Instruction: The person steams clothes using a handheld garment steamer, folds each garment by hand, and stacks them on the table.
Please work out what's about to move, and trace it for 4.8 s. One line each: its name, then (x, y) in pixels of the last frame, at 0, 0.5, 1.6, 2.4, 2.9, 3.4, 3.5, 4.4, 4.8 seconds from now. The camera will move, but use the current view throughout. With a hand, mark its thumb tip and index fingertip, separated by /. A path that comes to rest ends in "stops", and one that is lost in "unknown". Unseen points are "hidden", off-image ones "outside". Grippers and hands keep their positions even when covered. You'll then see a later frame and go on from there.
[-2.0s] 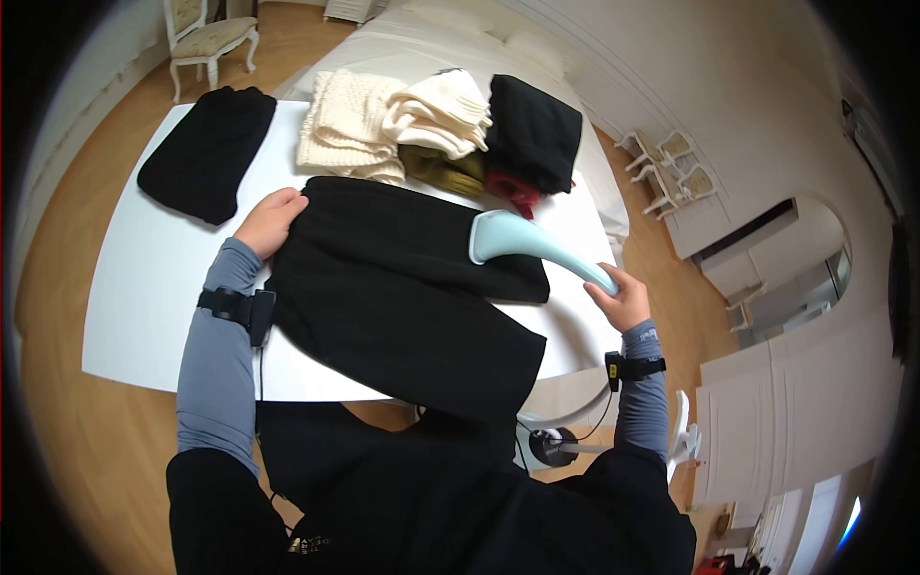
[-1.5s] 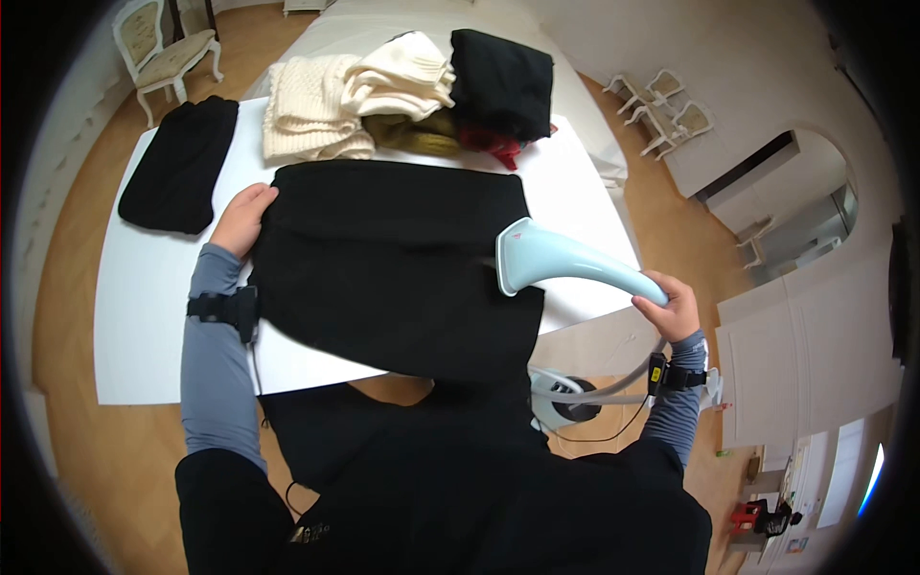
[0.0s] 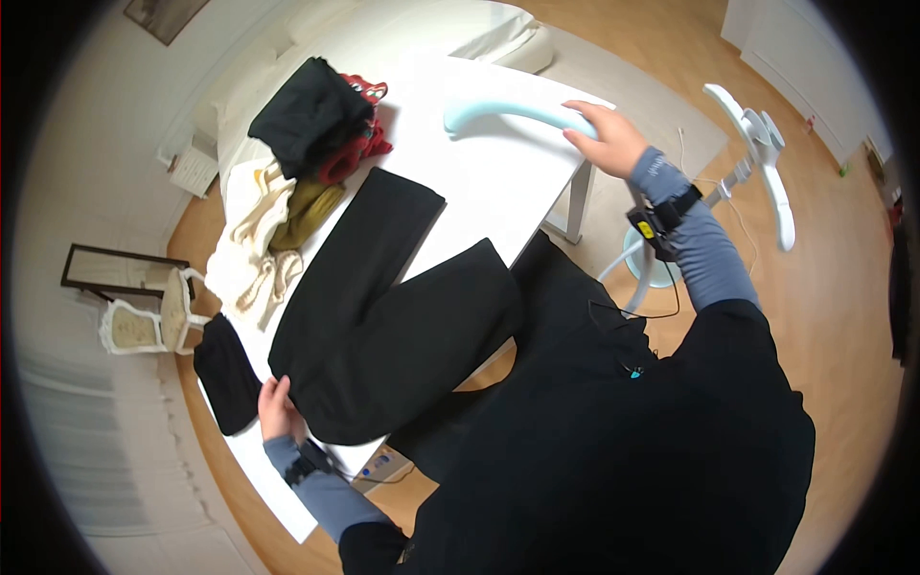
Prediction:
light blue garment steamer head: (506, 109) (466, 104) (462, 107) (455, 106) (409, 182) (320, 301) (329, 277) (408, 152) (415, 140)
black straight-leg trousers: (377, 316) (380, 312) (355, 278) (364, 268) (362, 279) (375, 301) (375, 297) (365, 295) (372, 292)
left hand: (285, 378)/(287, 373) (393, 440)/(361, 395) (321, 332)/(294, 319) (291, 340)/(285, 338) (291, 348)/(289, 336) (297, 374)/(298, 346) (296, 376)/(299, 348) (317, 306)/(290, 283) (361, 260)/(339, 233)
right hand: (566, 135)/(565, 107) (524, 137)/(508, 101) (523, 147)/(502, 114) (520, 136)/(520, 110) (483, 171)/(474, 143) (375, 268)/(355, 244) (388, 247)/(370, 224) (479, 159)/(477, 135) (479, 157)/(479, 134)

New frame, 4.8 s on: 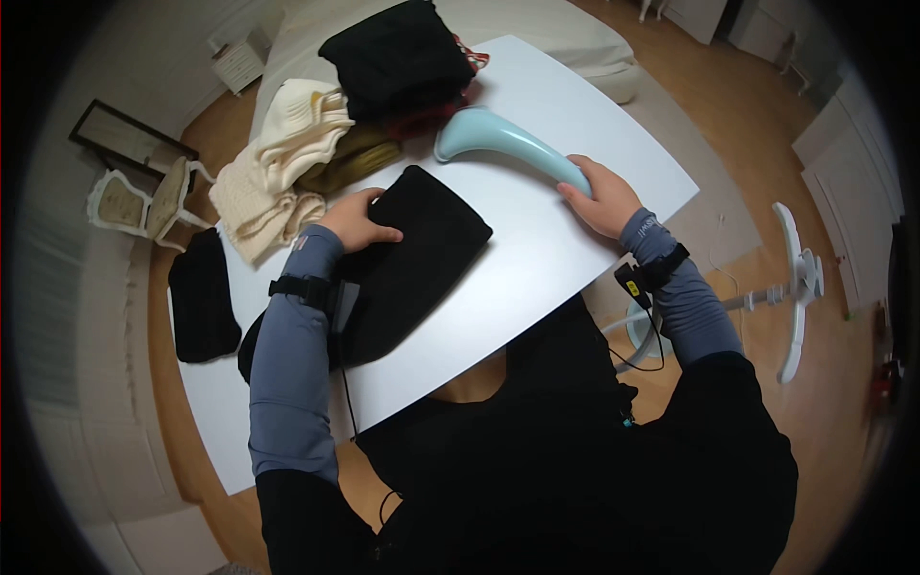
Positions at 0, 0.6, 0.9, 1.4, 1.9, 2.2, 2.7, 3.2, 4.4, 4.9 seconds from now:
light blue garment steamer head: (506, 137) (511, 132) (508, 130) (442, 173) (448, 269) (486, 232) (516, 166) (561, 76) (462, 38) (462, 38)
black straight-leg trousers: (391, 270) (385, 272) (441, 288) (423, 303) (406, 299) (331, 321) (358, 289) (363, 306) (376, 304) (366, 306)
left hand: (398, 237)/(381, 196) (478, 271)/(486, 208) (360, 335)/(332, 297) (336, 389)/(294, 360) (282, 358)/(246, 335) (202, 363)/(171, 338) (407, 349)/(388, 302) (311, 319)/(292, 309) (326, 316)/(321, 280) (320, 315)/(318, 275)
right hand: (566, 185)/(571, 160) (569, 180)/(573, 159) (570, 177)/(574, 155) (558, 202)/(553, 166) (535, 275)/(513, 241) (585, 245)/(569, 211) (596, 209)/(594, 180) (604, 120)/(610, 104) (472, 65)/(487, 69) (338, 300)/(339, 241)

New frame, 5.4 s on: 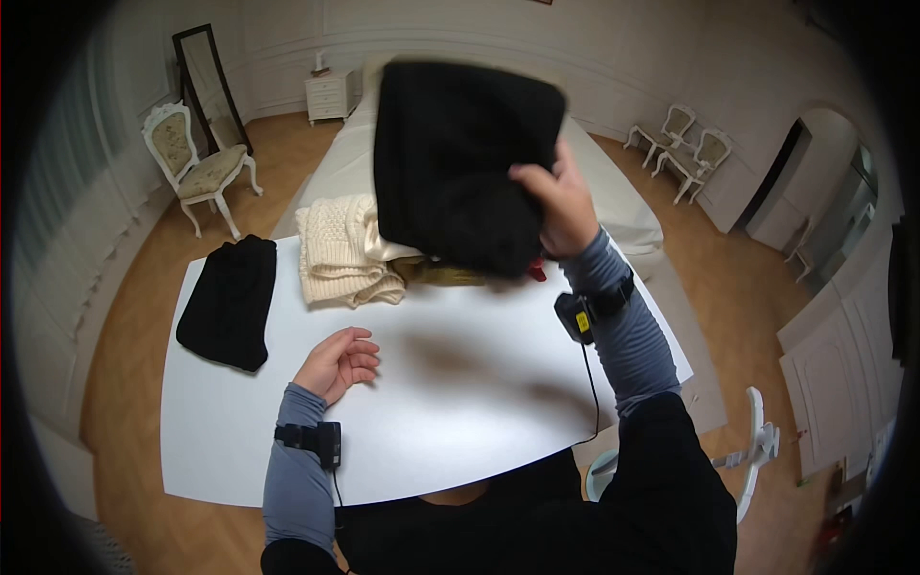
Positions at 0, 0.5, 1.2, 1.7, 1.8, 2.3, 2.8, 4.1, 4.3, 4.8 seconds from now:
black straight-leg trousers: (463, 165) (497, 175) (506, 193) stops
black cuffed jogger pants: (229, 305) (229, 305) (229, 305) (231, 293) (229, 292) (243, 334) (314, 410) (391, 377) stops
left hand: (346, 330)/(367, 334) (354, 337)/(368, 337) (297, 318)/(292, 313) (266, 324)/(233, 301) (265, 330)/(234, 306) (243, 404)/(244, 380) (282, 477)/(286, 463) (237, 428)/(209, 423) (254, 420)/(224, 406) (278, 414)/(265, 402)
right hand: (516, 179)/(520, 134) (510, 188)/(520, 200) (468, 306)/(481, 319) (473, 309)/(479, 317) (473, 310)/(478, 318) (473, 314)/(475, 321) (463, 333)/(463, 339) (519, 319)/(516, 317) (521, 303)/(518, 302) (515, 308)/(511, 299)

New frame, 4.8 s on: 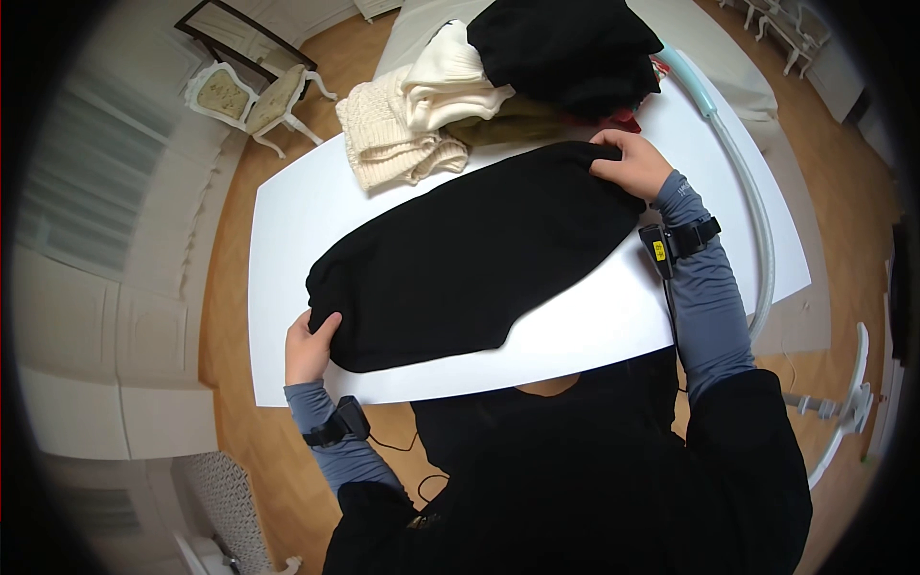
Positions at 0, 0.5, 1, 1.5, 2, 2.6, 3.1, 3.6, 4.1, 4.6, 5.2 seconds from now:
light blue garment steamer head: (684, 73) (684, 73) (684, 73) (684, 73) (684, 73) (684, 73) (684, 73) (676, 64) (707, 11) (680, 6) (393, 226)
black cuffed jogger pants: (467, 256) (447, 234) (457, 302) (496, 252) (533, 286) (535, 257) (522, 251) (521, 253) (486, 261) (463, 268) (466, 286)
left hand: (337, 314)/(328, 303) (304, 289)/(295, 270) (331, 391)/(322, 383) (351, 332)/(351, 315) (330, 319)/(327, 303) (353, 335)/(338, 289) (365, 256)/(354, 229) (344, 241)/(348, 226) (342, 250)/(352, 232) (342, 238)/(352, 237) (333, 225)/(353, 225)
right hand: (596, 167)/(592, 156) (606, 143)/(604, 123) (686, 249)/(675, 236) (724, 218)/(719, 205) (703, 285)/(689, 266) (682, 142)/(682, 133) (692, 149)/(698, 121) (689, 103)/(711, 98) (726, 94)/(728, 104) (766, 132)/(766, 125) (493, 221)/(502, 194)

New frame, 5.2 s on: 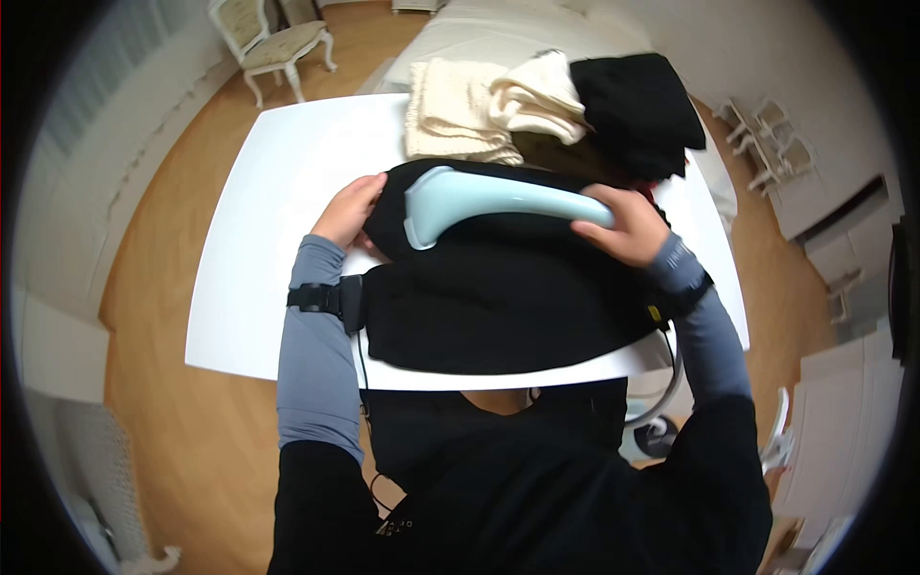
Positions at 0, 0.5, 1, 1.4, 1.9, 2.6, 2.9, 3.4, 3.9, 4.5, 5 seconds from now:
light blue garment steamer head: (489, 196) (656, 223) (714, 285) (652, 291) (610, 330) (738, 280) (726, 240) (715, 186) (695, 164) (695, 175) (690, 181)
black cuffed jogger pants: (506, 280) (523, 277) (518, 273) (509, 265) (519, 269) (522, 267) (520, 266) (527, 267) (529, 270) (505, 261) (498, 261)
left hand: (380, 173)/(393, 184) (387, 201)/(396, 187) (391, 200)/(399, 188) (393, 200)/(400, 186) (392, 201)/(400, 187) (390, 199)/(397, 187) (390, 199)/(397, 186) (394, 200)/(400, 183) (396, 200)/(402, 179) (384, 196)/(386, 187) (385, 208)/(389, 195)
right hand: (580, 227)/(586, 209) (678, 260)/(684, 238) (752, 326)/(754, 307) (690, 321)/(691, 293) (637, 349)/(637, 311) (738, 333)/(743, 327) (715, 295)/(726, 295) (704, 228)/(715, 231) (692, 194)/(703, 198) (701, 186)/(711, 183) (688, 204)/(682, 203)

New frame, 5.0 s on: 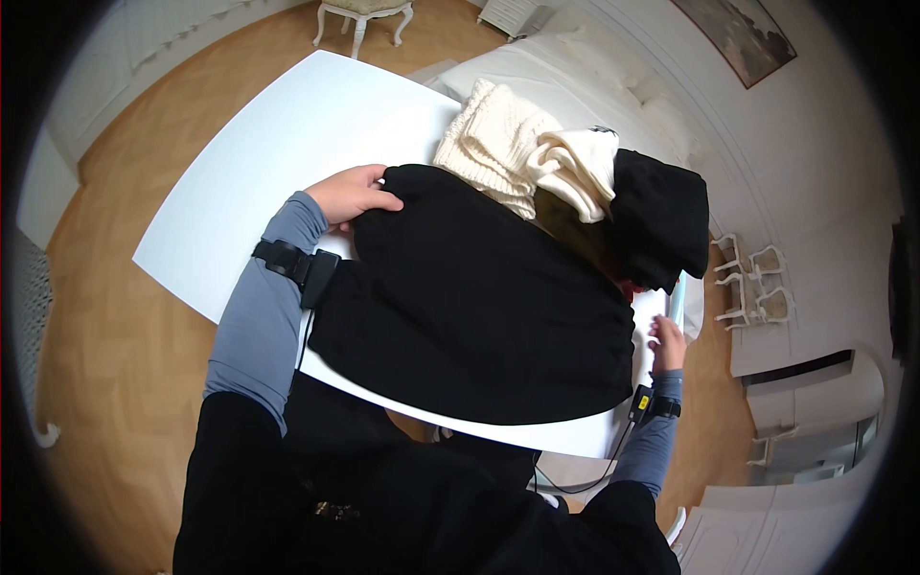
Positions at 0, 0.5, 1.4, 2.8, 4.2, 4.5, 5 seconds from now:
light blue garment steamer head: (677, 299) (677, 299) (677, 299) (677, 299) (677, 299) (677, 299) (682, 280)
black cuffed jogger pants: (474, 302) (473, 299) (480, 344) (579, 361) (544, 343) (530, 335) (516, 340)
left hand: (394, 204)/(402, 192) (393, 214)/(417, 193) (389, 212)/(381, 233) (402, 198)/(401, 204) (503, 288)/(516, 260) (485, 281)/(510, 258) (486, 271)/(503, 255)
right hand: (663, 317)/(657, 315) (623, 302)/(631, 294) (657, 360)/(655, 350) (653, 348)/(693, 317) (569, 384)/(578, 343) (664, 315)/(676, 309) (671, 302)/(675, 309)

